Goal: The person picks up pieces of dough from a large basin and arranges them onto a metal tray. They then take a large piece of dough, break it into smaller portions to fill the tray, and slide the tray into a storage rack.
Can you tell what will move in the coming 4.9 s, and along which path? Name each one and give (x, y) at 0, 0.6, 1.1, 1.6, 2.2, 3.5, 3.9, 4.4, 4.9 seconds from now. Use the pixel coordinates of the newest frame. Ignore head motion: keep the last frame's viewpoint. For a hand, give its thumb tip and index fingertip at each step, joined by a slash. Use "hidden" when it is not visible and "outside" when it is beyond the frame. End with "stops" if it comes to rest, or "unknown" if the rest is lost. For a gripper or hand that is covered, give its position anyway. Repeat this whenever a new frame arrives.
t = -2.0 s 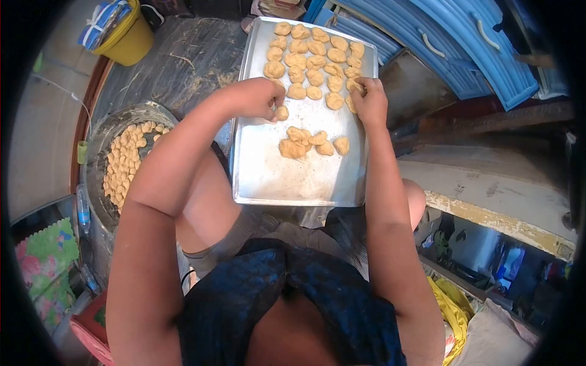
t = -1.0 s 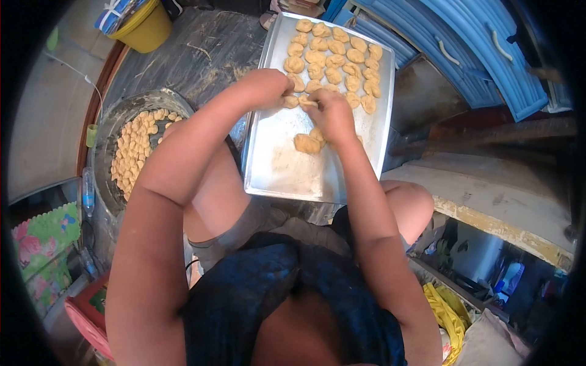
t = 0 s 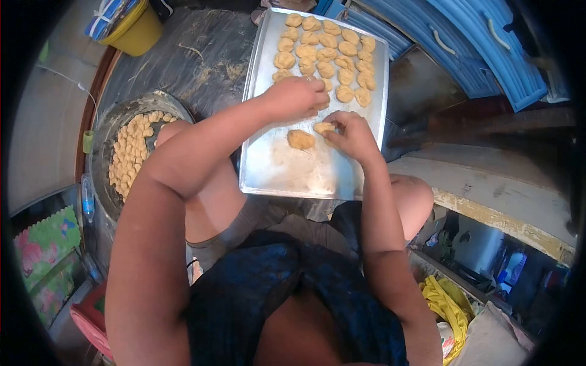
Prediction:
large oblong dough piece: (300, 139) (300, 139) (308, 143) (282, 116) hidden hidden hidden hidden hidden
small dough piece: hidden (350, 139) (361, 113) stops
small dough piece: (333, 140) (333, 140) (335, 139) (299, 113) hidden hidden hidden hidden hidden
left hand: (312, 109)/(314, 101) (321, 114)/(329, 107) (300, 146)/(306, 138) (278, 120)/(277, 111) (114, 106)/(114, 93) (146, 194)/(146, 204) (157, 189)/(152, 204) (152, 168)/(145, 181) (190, 178)/(172, 178)
right hand: (327, 134)/(330, 122) (351, 145)/(350, 132) (336, 149)/(335, 138) (298, 121)/(302, 107) (114, 113)/(103, 82) (168, 163)/(170, 154) (167, 163)/(168, 154) (168, 162)/(171, 153) (170, 159)/(172, 151)

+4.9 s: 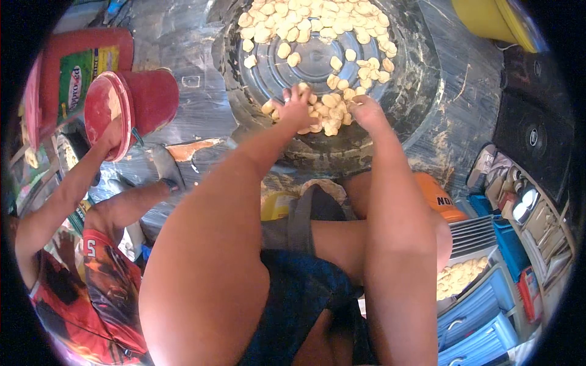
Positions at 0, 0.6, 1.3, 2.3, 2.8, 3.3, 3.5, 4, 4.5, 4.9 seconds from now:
handful of dough pieces: (325, 112) (341, 112) (328, 110) (386, 319) (385, 317) (383, 327) (379, 326) (382, 323) (374, 333) (381, 326)
small dough piece: hidden hidden hidden (397, 293) (404, 298) (406, 299) stops
small dough piece: hidden hidden hidden hidden hidden hidden (403, 310) (407, 297) stops
left hand: (318, 122)/(308, 90) (346, 128)/(342, 100) (325, 90)/(324, 73) (398, 298)/(407, 287) (395, 297)/(406, 283) (392, 306)/(403, 296) (386, 306)/(399, 297) (387, 303)/(399, 293) (393, 312)/(397, 304) (398, 307)/(403, 296)
right hand: (348, 106)/(355, 99) (348, 123)/(353, 121) (323, 98)/(334, 85) (393, 294)/(405, 294) (404, 301)/(411, 302) (400, 320)/(409, 315) (403, 312)/(411, 307) (401, 298)/(408, 296) (392, 314)/(402, 307) (397, 306)/(401, 305)

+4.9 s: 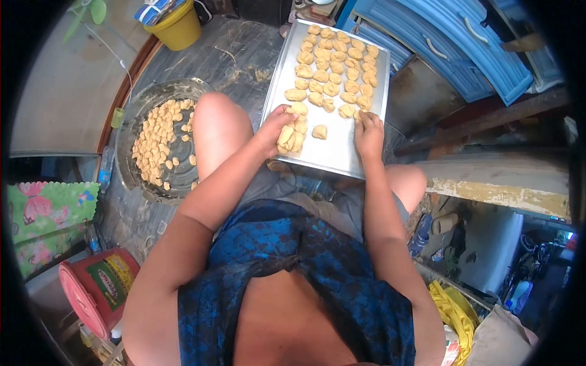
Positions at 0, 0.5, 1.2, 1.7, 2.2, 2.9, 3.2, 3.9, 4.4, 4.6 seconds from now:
handful of dough pieces: (293, 132) (289, 130) (282, 125) (285, 137) (280, 128) (290, 143) stops
small dough piece: (320, 132) (320, 132) (304, 109) hidden hidden (293, 107) stops
small dough piece: hidden hidden hidden (298, 108) (310, 112) stops
left hand: (298, 114)/(299, 111) (292, 114)/(294, 111) (279, 105)/(283, 102) (287, 112)/(295, 108) (280, 106)/(281, 101) (295, 119)/(301, 110) (294, 121)/(301, 107) (293, 118)/(305, 112) (293, 116)/(300, 115) (291, 117)/(297, 116)
right hand: (360, 121)/(363, 117) (358, 115)/(360, 106) (305, 116)/(308, 110) (297, 111)/(293, 98) (313, 114)/(315, 106) (329, 123)/(331, 117) (317, 129)/(315, 115) (345, 127)/(348, 121) (280, 146)/(281, 124) (317, 120)/(318, 110)

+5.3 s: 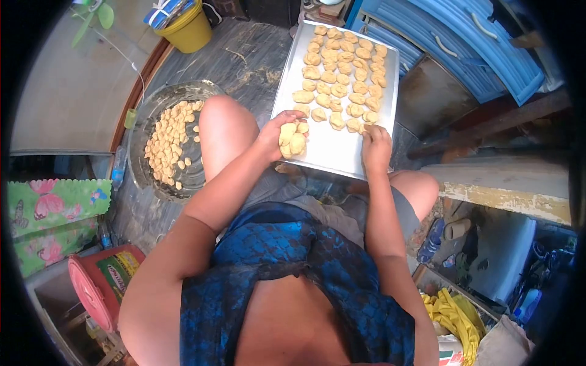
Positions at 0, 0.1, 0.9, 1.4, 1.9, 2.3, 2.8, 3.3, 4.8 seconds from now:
handful of dough pieces: (293, 139) (294, 139) (279, 129) (271, 124) (285, 136) (286, 133) (291, 144) (290, 144) (293, 157)
left hand: (294, 117)/(303, 115) (293, 117)/(303, 114) (272, 108)/(281, 109) (258, 104)/(270, 104) (282, 111)/(288, 109) (282, 113)/(287, 110) (293, 126)/(306, 118) (292, 119)/(303, 116) (305, 132)/(316, 127)
right hand: (365, 136)/(369, 126) (364, 137)/(372, 127) (312, 118)/(312, 115) (293, 136)/(290, 125) (293, 140)/(290, 124) (317, 138)/(316, 128) (330, 124)/(337, 116) (333, 138)/(336, 128) (367, 144)/(372, 140)

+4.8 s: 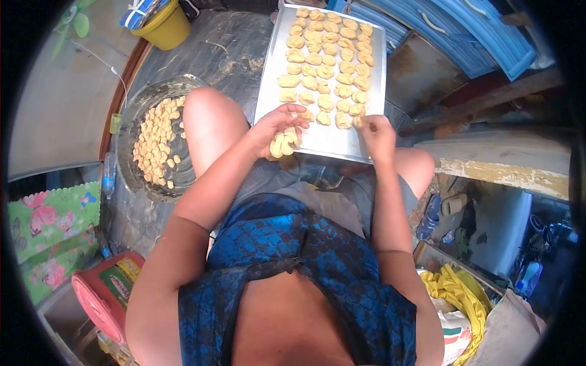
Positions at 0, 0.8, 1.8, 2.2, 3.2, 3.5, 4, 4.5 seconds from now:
handful of dough pieces: (284, 143) (304, 126) hidden hidden hidden hidden hidden hidden
small clump of dough: hidden hidden hidden hidden hidden hidden (155, 145) (231, 118)
left hand: (294, 116)/(305, 110) (292, 131)/(300, 121) (297, 138)/(299, 126) (295, 137)/(297, 126) (254, 115)/(256, 107) (233, 128)/(236, 120) (155, 153)/(148, 144) (224, 125)/(224, 105)
right hand: (358, 124)/(363, 120) (314, 121)/(310, 117) (328, 140)/(322, 131) (304, 134)/(307, 119) (169, 141)/(170, 139) (167, 144)/(168, 142) (158, 155)/(151, 144) (238, 135)/(231, 107)

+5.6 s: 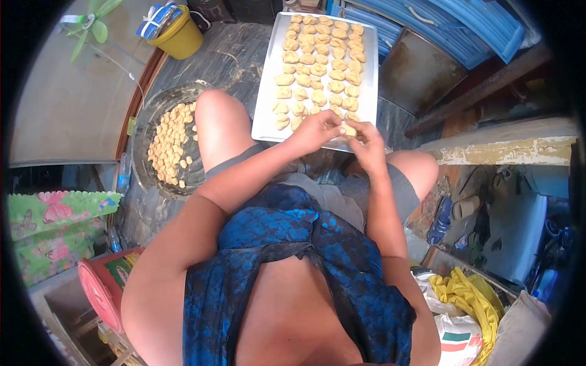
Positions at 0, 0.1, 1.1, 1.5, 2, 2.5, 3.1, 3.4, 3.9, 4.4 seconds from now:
left hand: (341, 131)/(335, 126) (341, 134)/(341, 126) (323, 120)/(325, 116) (321, 122)/(323, 115) (316, 120)/(318, 113) (311, 117)/(314, 112) (311, 116)/(313, 110) (309, 114)/(311, 109) (302, 104)/(302, 101) (141, 93)/(166, 75)
right hand: (350, 139)/(349, 124) (357, 134)/(358, 124) (347, 114)/(349, 101) (353, 101)/(354, 86) (346, 93)/(354, 81) (352, 94)/(359, 77) (354, 104)/(356, 92) (360, 74)/(362, 69) (353, 40)/(360, 35) (155, 98)/(151, 59)

